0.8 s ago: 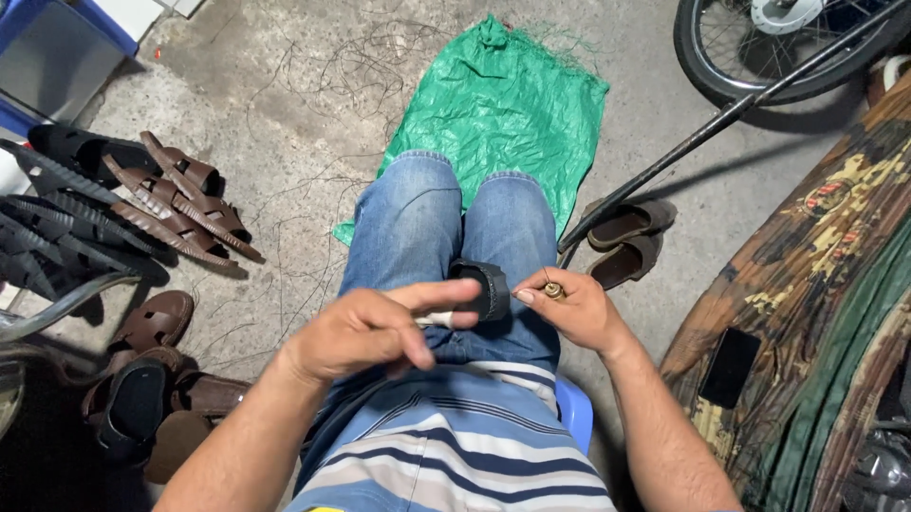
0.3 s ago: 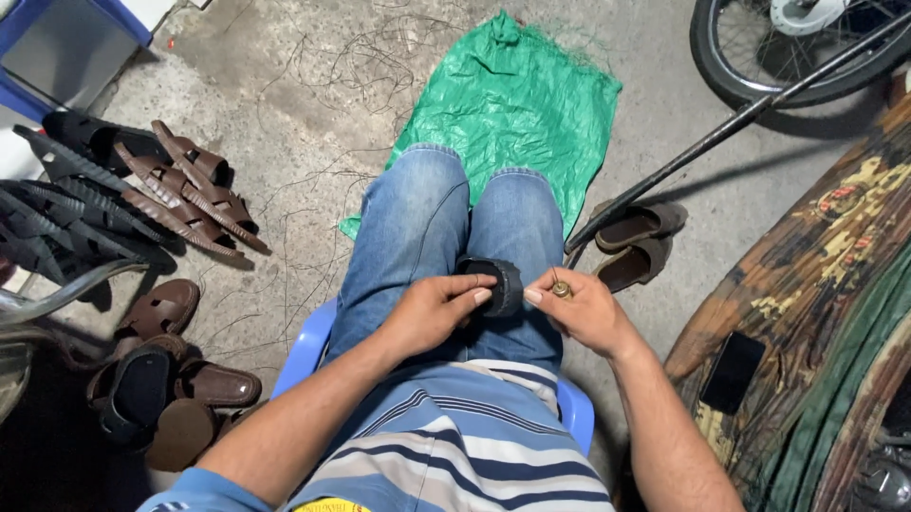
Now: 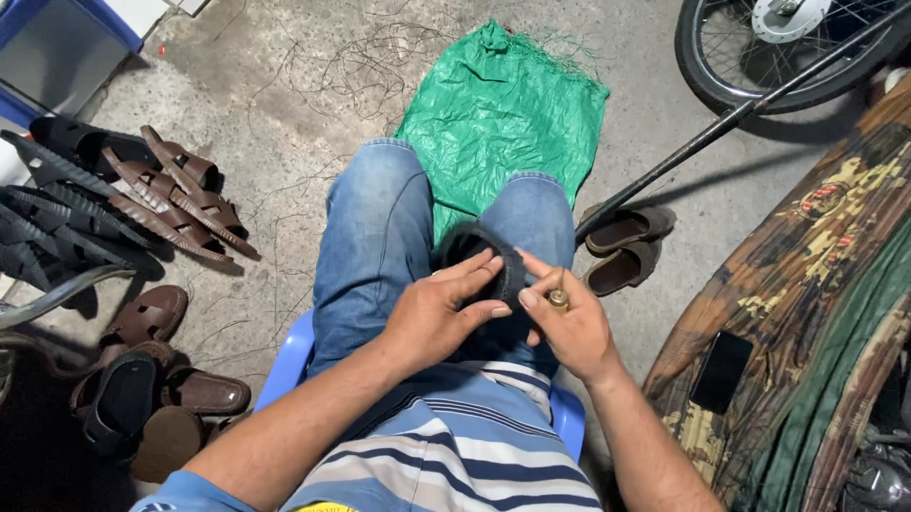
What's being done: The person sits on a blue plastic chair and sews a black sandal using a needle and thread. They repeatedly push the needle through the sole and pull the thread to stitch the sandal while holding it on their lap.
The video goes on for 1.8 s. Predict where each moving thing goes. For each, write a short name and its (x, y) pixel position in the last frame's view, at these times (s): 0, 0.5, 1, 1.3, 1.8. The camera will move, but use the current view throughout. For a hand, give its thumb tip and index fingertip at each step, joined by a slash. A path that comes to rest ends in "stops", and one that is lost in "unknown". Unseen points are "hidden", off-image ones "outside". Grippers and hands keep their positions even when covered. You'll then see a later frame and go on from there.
black sandal: (481, 260) (470, 237) (466, 237) (471, 233) (475, 222)
sewing awl with brass-capped handle: (557, 299) (544, 278) (541, 282) (539, 284) (545, 262)
black sewing thread: hidden hidden (379, 268) (377, 248) (377, 256)
left hand: (506, 306)/(501, 260) (491, 306)/(492, 261) (192, 242)/(163, 221) (480, 301)/(478, 279) (491, 271)/(486, 262)
right hand: (523, 290)/(529, 296) (511, 287)/(518, 286) (547, 294)/(527, 260) (520, 301)/(502, 286) (530, 279)/(509, 264)

